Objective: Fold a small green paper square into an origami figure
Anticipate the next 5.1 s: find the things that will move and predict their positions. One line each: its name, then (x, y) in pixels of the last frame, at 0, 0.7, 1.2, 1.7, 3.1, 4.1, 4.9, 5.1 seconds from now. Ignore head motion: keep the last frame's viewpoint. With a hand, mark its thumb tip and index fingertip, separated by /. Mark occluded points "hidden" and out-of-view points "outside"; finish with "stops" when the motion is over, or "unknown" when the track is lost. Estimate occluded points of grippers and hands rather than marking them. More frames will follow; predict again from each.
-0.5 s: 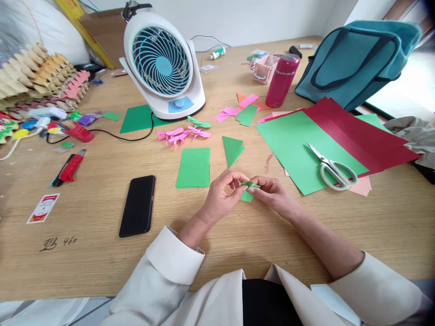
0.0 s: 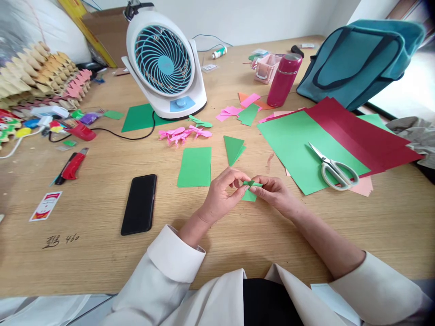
small green origami paper: (250, 189) (250, 191) (252, 187) (245, 184) (241, 187) (240, 186) (231, 180) (233, 182)
left hand: (246, 185)/(249, 183) (247, 187)/(248, 187) (248, 186)/(247, 181) (244, 183)/(244, 186) (240, 185)/(246, 178) (244, 184)/(242, 170) (235, 175)/(229, 166) (238, 177)/(233, 168)

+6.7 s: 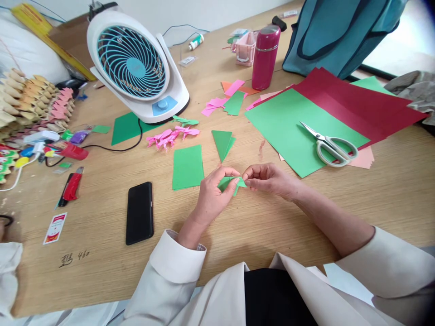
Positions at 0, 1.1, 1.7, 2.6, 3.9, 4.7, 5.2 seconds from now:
small green origami paper: (233, 183) (234, 191) (235, 192) (237, 192) (245, 178) stops
left hand: (236, 179)/(239, 177) (238, 178)/(241, 180) (238, 178)/(241, 180) (240, 180)/(243, 183) (237, 179)/(236, 178) (237, 176)/(232, 183) (236, 175)/(233, 182)
right hand: (242, 185)/(244, 183) (249, 190)/(240, 193) (249, 188)/(240, 188) (251, 184)/(239, 185) (239, 186)/(246, 184) (239, 186)/(243, 185) (240, 183)/(247, 185)

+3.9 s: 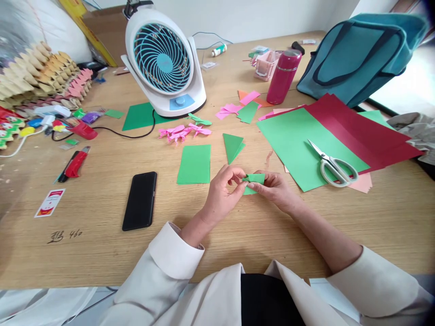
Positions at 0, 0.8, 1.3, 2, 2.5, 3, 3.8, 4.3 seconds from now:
left hand: (245, 182)/(245, 181) (246, 179)/(239, 185) (245, 178)/(241, 184) (249, 182)/(242, 177) (249, 182)/(244, 185) (248, 182)/(245, 184) (247, 181)/(238, 190) (246, 181)/(236, 191)

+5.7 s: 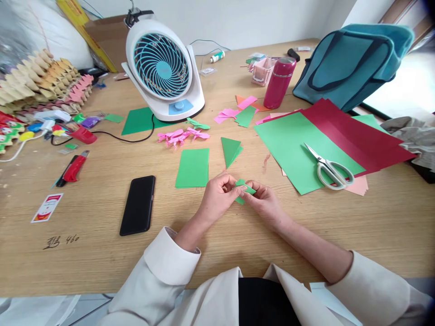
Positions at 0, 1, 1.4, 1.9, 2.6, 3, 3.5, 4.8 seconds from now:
left hand: (247, 187)/(235, 192) (244, 187)/(240, 192) (244, 189)/(242, 193) (241, 185)/(240, 188) (237, 191)/(243, 194) (238, 187)/(241, 188) (244, 184)/(241, 184) (238, 184)/(238, 187)
right hand: (239, 192)/(244, 196) (245, 189)/(246, 189) (245, 189)/(247, 188) (258, 183)/(258, 184) (255, 181)/(250, 195) (255, 181)/(253, 191) (244, 188)/(247, 187) (251, 187)/(250, 190)

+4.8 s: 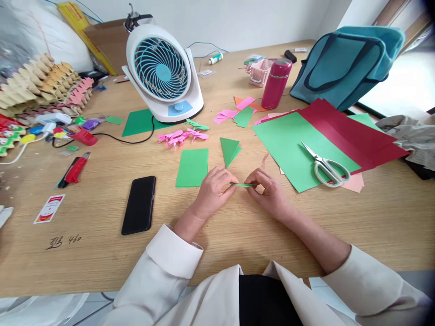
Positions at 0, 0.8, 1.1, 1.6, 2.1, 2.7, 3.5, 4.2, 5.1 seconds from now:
small green origami paper: (243, 186) (247, 204) stops
left hand: (237, 183)/(237, 186) (239, 204)/(241, 207) (243, 216)/(242, 212) (245, 214)/(241, 214) (243, 211)/(242, 212) (241, 207)/(243, 208) (243, 233)/(246, 208) (244, 237)/(247, 209) (246, 242)/(248, 211)
right hand: (250, 186)/(249, 188) (253, 211)/(251, 211) (253, 213)/(252, 212) (253, 213)/(251, 213) (254, 209)/(253, 212) (255, 208)/(250, 211) (255, 208)/(249, 210) (263, 221)/(248, 212) (267, 224)/(255, 219)

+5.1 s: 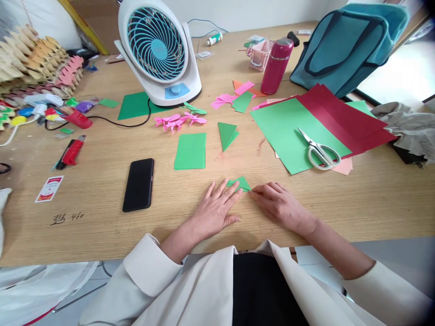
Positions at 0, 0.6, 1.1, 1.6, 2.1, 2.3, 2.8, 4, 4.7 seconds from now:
small green origami paper: (240, 184) (239, 185) (240, 186) (240, 186) (244, 188) (250, 191) (254, 190) (245, 192) (246, 192)
left hand: (240, 219)/(242, 191) (236, 212)/(240, 193) (237, 209)/(237, 187) (235, 190)/(237, 184) (240, 190)/(238, 183) (246, 193)/(245, 182) (251, 188)/(245, 192) (237, 189)/(241, 191) (240, 198)/(242, 200)
right hand: (259, 202)/(249, 198) (254, 196)/(241, 187) (252, 200)/(241, 196) (250, 193)/(243, 184) (251, 191)/(247, 188) (252, 187)/(253, 180) (256, 180)/(259, 186) (254, 201)/(245, 197) (250, 200)/(249, 200)

